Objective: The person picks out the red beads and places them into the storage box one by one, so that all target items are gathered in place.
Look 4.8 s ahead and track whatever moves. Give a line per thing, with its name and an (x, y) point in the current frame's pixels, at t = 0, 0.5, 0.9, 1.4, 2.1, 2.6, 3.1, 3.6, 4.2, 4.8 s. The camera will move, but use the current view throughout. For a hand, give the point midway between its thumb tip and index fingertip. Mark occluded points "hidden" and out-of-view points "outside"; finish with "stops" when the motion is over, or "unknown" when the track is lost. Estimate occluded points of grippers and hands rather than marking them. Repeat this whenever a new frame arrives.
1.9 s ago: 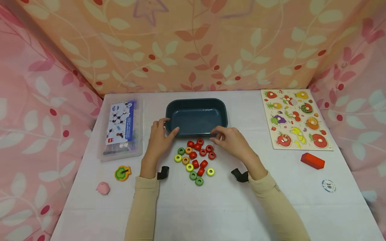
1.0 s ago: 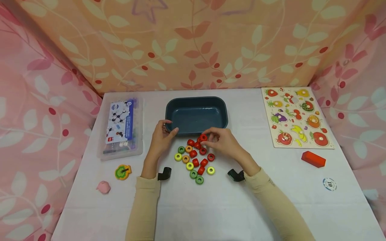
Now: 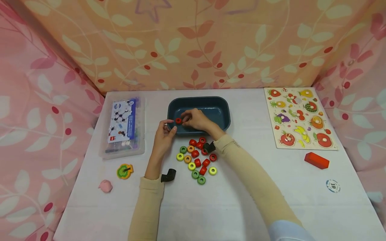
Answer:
red bead: (200, 145) (200, 145) (200, 145) (200, 149) (194, 143) (192, 123) (183, 120) stops
right hand: (181, 121) (187, 125) (197, 146) (197, 152) (192, 143) (190, 121) (187, 117) (183, 126) (191, 147) (190, 153)

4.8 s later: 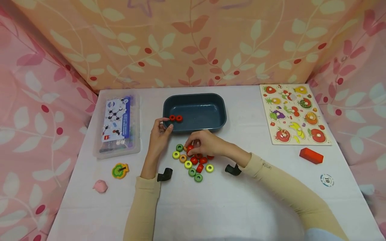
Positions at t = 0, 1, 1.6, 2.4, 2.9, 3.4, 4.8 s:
red bead: (189, 148) (188, 123) (184, 118) (182, 127) stops
red bead: (199, 138) (199, 138) (199, 138) (199, 138) (199, 138) (198, 145) (185, 116)
right hand: (186, 151) (184, 123) (183, 117) (189, 124) (199, 142) (197, 148) (192, 117)

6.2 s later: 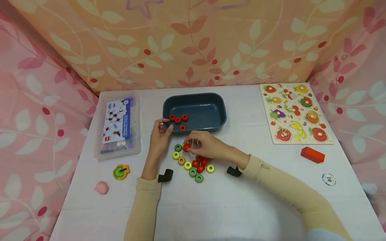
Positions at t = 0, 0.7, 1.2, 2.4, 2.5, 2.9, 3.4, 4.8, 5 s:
red bead: (186, 147) (190, 124) (185, 122) stops
red bead: (195, 163) (195, 163) (195, 163) (194, 159) (192, 153) (190, 122) (191, 122) (184, 119) (184, 119)
right hand: (185, 148) (189, 124) (187, 118) (190, 164) (188, 157) (188, 125) (188, 122) (206, 153) (210, 156)

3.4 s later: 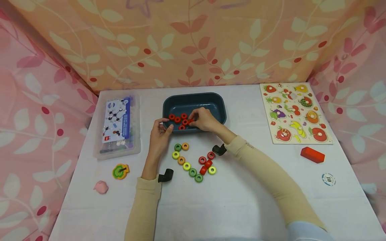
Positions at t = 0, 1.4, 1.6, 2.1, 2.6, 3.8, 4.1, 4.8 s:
red bead: (191, 122) (184, 118) stops
red bead: (211, 155) (211, 155) (211, 155) (201, 137) (196, 120) (187, 124) stops
red bead: (208, 164) (208, 164) (208, 164) (208, 164) (208, 164) (208, 164) (208, 164) (198, 127)
right hand: (188, 122) (206, 152) (210, 156) (201, 139) (195, 121) (196, 146) (203, 163) (194, 128)

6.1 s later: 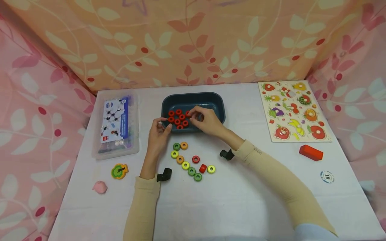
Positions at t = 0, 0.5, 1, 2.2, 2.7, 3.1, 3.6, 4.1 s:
red bead: (196, 159) (196, 159) (193, 149) (187, 116) stops
red bead: (203, 169) (203, 169) (203, 169) (203, 169) (203, 169) (203, 169) (196, 129) (196, 119)
right hand: (189, 118) (192, 153) (191, 151) (189, 117) (191, 143) (201, 171) (194, 131) (194, 118)

